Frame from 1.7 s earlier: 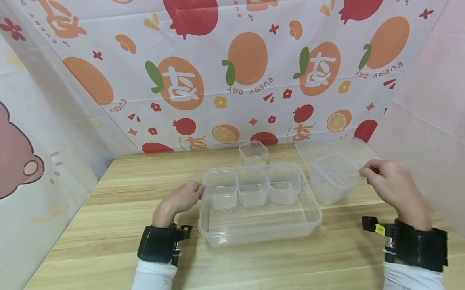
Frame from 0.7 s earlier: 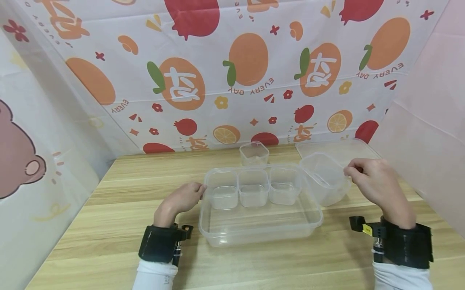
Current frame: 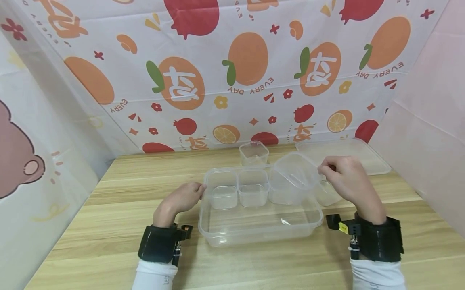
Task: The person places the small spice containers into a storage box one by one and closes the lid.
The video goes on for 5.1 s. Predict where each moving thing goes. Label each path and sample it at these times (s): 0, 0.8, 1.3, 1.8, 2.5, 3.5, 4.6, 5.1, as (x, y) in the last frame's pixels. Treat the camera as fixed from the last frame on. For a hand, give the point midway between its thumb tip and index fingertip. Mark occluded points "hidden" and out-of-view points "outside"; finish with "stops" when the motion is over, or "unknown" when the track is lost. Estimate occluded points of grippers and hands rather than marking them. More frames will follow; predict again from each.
small clear plastic spice container: (296, 177) (279, 179) (269, 182) (259, 186) (250, 191) (238, 199) (228, 206) (224, 210)
right hand: (310, 170) (288, 170) (279, 172) (270, 176) (261, 181) (249, 189) (243, 201) (238, 207)

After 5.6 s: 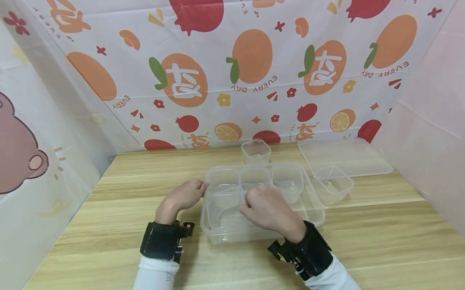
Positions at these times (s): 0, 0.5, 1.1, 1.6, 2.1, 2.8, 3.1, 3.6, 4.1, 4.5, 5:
right hand: (239, 210) (237, 213) (235, 217) (235, 217) (236, 216) (247, 202) (252, 196) (263, 190) (269, 187) (278, 182) (287, 179)

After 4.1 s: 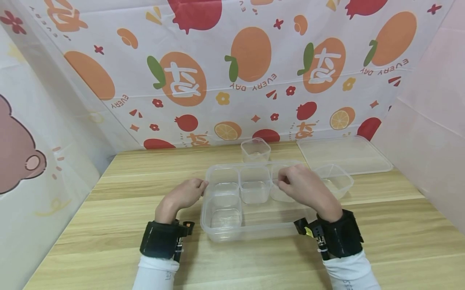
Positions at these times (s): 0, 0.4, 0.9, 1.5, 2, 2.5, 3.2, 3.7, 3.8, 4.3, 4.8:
right hand: (268, 186) (278, 181) (287, 177) (296, 175) (305, 175) (314, 174) (323, 176) (330, 179) (331, 180) (334, 184) (335, 186)

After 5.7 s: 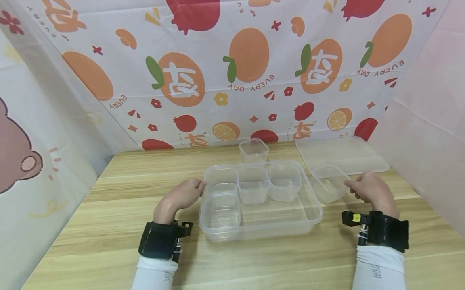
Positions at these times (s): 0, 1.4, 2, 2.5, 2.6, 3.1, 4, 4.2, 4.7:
small clear plastic spice container: (329, 184) (329, 184) (329, 184) (330, 182) (330, 182) (329, 179) (329, 172) (328, 170) (327, 168)
right hand: (337, 190) (338, 187) (338, 186) (341, 184) (341, 184) (340, 181) (339, 172) (339, 171) (340, 168)

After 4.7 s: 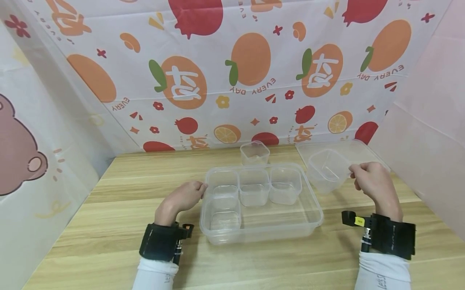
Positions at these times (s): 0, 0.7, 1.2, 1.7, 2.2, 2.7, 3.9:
small clear plastic spice container: (328, 171) (321, 169) (316, 170) (309, 171) (304, 173) (299, 174) (286, 179)
right hand: (340, 171) (333, 168) (327, 169) (321, 169) (316, 170) (310, 172) (297, 175)

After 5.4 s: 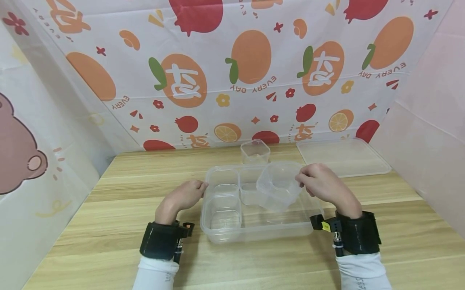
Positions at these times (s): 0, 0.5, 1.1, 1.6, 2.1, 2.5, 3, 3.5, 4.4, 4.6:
small clear plastic spice container: (278, 186) (275, 191) (271, 195) (268, 199) (264, 201) (263, 203) (262, 206) (261, 208) stops
right hand: (286, 181) (282, 184) (279, 187) (274, 189) (271, 190) (269, 191) (268, 197) (266, 200) (263, 207) (263, 206)

